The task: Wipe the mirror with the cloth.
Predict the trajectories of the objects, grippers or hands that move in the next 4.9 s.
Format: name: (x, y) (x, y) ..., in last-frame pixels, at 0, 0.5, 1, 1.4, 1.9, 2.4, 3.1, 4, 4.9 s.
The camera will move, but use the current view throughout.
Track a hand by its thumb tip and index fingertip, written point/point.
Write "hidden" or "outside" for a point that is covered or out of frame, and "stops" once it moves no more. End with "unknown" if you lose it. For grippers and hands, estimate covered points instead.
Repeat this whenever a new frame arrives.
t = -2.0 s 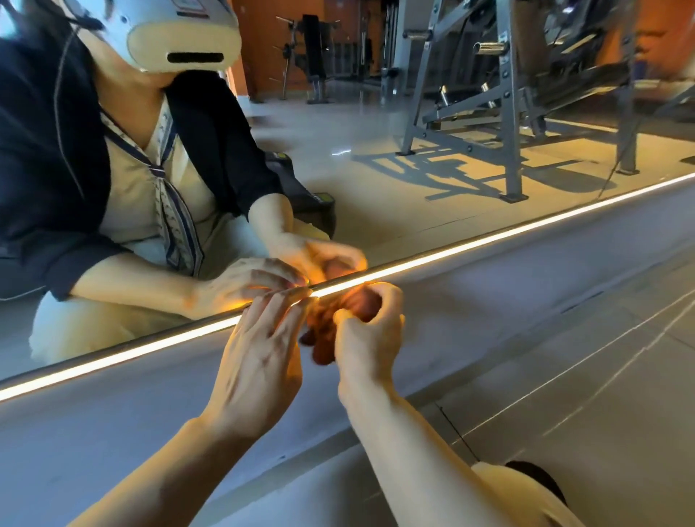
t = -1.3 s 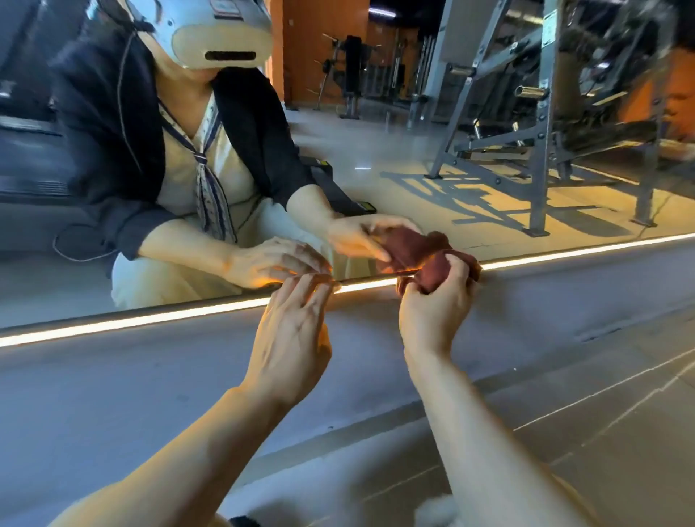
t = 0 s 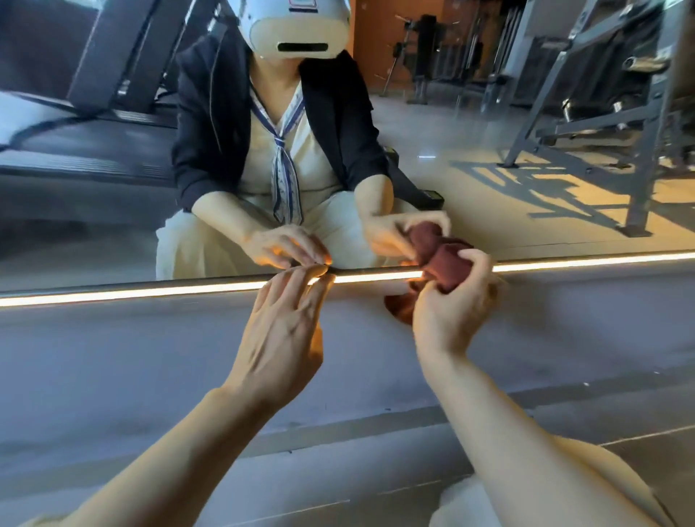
dark red cloth: (441, 274) (447, 284) (396, 286) (379, 274) (348, 271) (342, 289) (284, 291) (219, 270) (196, 298)
left hand: (294, 330)/(322, 276) (296, 324)/(323, 289) (269, 333)/(302, 294) (215, 316)/(258, 287) (218, 328)/(249, 308) (227, 322)/(259, 294) (141, 322)/(188, 275) (91, 333)/(147, 293) (48, 345)/(87, 294)
right hand: (442, 294)/(457, 253) (441, 297)/(466, 264) (388, 286)/(417, 269) (364, 271)/(395, 251) (333, 286)/(343, 258) (327, 294)/(339, 272) (282, 283)/(311, 263) (217, 299)/(207, 265) (205, 284)/(213, 271)

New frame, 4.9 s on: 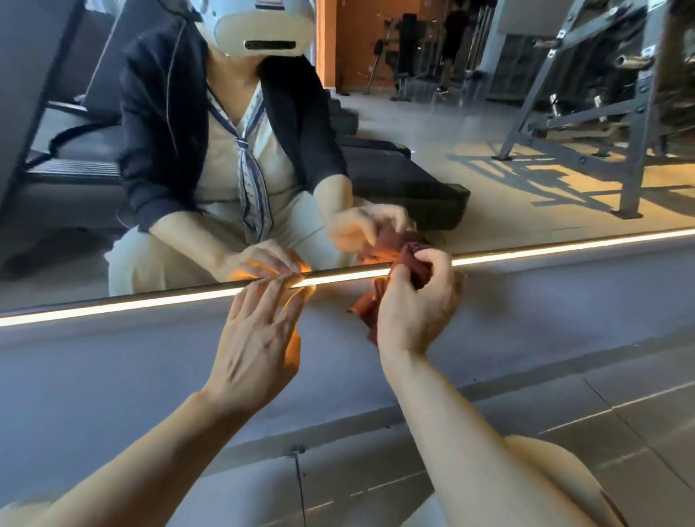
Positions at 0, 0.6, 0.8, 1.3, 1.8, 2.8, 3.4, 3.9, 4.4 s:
dark red cloth: (402, 277) (408, 256) (337, 273) (290, 282) (256, 295) (213, 312) (204, 299) (80, 312) (9, 339)
left hand: (277, 326)/(301, 280) (270, 330)/(288, 277) (275, 333)/(277, 281) (238, 344)/(248, 293) (197, 360)/(217, 301) (63, 378)/(71, 304) (7, 375)/(56, 308) outside/(3, 312) outside
right hand: (409, 265)/(417, 253) (380, 274)/(394, 250) (318, 294)/(315, 267) (272, 308)/(282, 267) (251, 300)/(250, 271) (204, 307)/(234, 281) (176, 315)/(208, 282) (72, 314)/(77, 286) (14, 331)/(19, 303)

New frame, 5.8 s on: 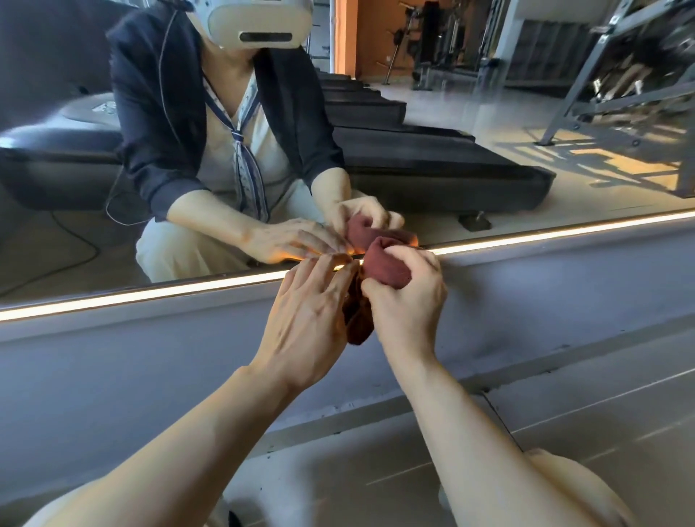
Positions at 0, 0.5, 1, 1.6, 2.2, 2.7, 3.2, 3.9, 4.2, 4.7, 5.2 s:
dark red cloth: (380, 272) (371, 273) (406, 262) (420, 260) (331, 268) (286, 285) (222, 286) (139, 289) (2, 329) outside outside
left hand: (330, 302)/(350, 266) (302, 311)/(325, 270) (266, 328)/(290, 270) (198, 327)/(224, 271) (138, 348)/(157, 282) (98, 354)/(120, 290) (39, 364)/(64, 301) outside/(25, 329) outside outside outside
right hand: (371, 277)/(381, 248) (362, 279)/(368, 254) (397, 260)/(415, 240) (404, 264)/(436, 240) (313, 285)/(336, 254) (267, 310)/(294, 270) (209, 304)/(228, 272) (140, 298)/(157, 258) (7, 353)/(5, 301) outside outside

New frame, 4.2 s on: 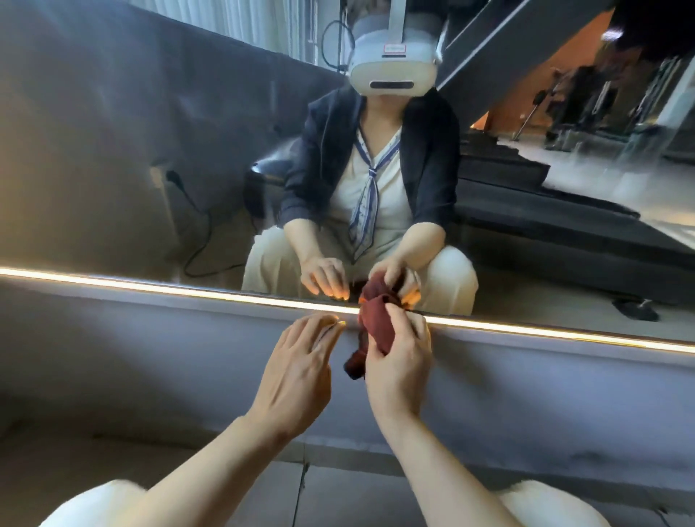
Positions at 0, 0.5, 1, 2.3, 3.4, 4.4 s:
dark red cloth: (376, 322) (301, 306) (280, 229) (370, 331) (235, 286) (222, 291)
left hand: (311, 364)/(336, 326) (255, 320)/(273, 285) (226, 276)/(228, 242) (232, 340)/(266, 304) (101, 337)/(119, 283) (103, 331)/(135, 293)
right hand: (372, 338)/(384, 305) (303, 318)/(305, 278) (254, 237)/(242, 220) (365, 328)/(385, 312) (219, 307)/(231, 278) (207, 317)/(220, 281)

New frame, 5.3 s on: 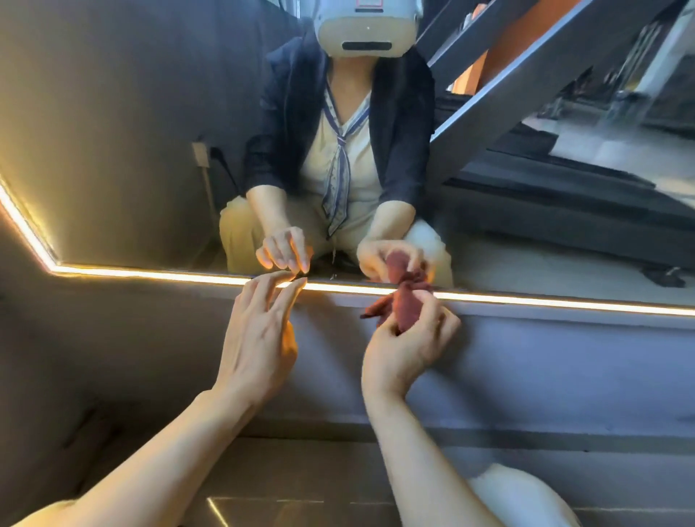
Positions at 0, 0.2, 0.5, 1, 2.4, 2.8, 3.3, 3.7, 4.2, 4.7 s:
dark red cloth: (403, 304) (387, 308) (324, 288) (286, 282) (168, 275) (245, 303) (202, 303) (156, 292) (112, 277) (83, 276)
left hand: (271, 338)/(293, 282) (257, 339)/(277, 283) (231, 334)/(247, 282) (197, 322)/(207, 278) (201, 287)/(189, 273) (272, 314)/(263, 300) (205, 304)/(197, 301) (157, 289)/(139, 275) (109, 273)/(95, 263) (62, 269)/(105, 275)
right hand: (394, 325)/(408, 292) (386, 318)/(405, 290) (306, 309)/(303, 279) (276, 301)/(276, 265) (285, 279)/(287, 266) (294, 278)/(298, 268) (230, 294)/(231, 283) (206, 296)/(202, 271) (190, 298)/(193, 279) (79, 317)/(61, 257)

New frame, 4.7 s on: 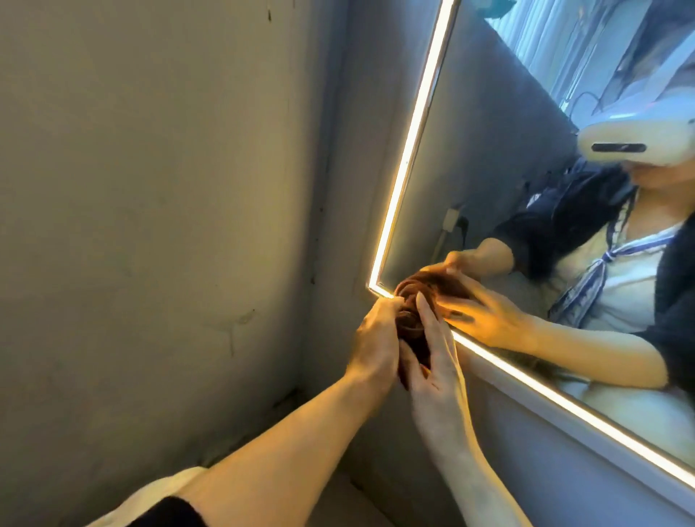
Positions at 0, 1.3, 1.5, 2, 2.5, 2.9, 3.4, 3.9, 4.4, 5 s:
dark red cloth: (413, 310) (369, 262) (374, 228) (381, 285) (404, 242) (398, 251) (383, 211) (406, 260) (432, 199) (426, 70)
left hand: (398, 296)/(418, 314) (315, 285)/(341, 289) (315, 287)/(339, 293) (307, 274)/(337, 277) (327, 242)/(349, 242) (331, 245)/(354, 246) (334, 248)/(356, 248) (350, 247)/(370, 242) (362, 135)/(374, 154) (365, 107)/(389, 125)
right hand: (397, 343)/(418, 291) (369, 291)/(347, 268) (358, 254)/(346, 221) (388, 330)/(359, 297) (394, 268)/(379, 245) (389, 279)/(371, 255) (366, 246)/(358, 236) (402, 303)/(379, 286) (412, 236)/(395, 227) (406, 116)/(391, 99)

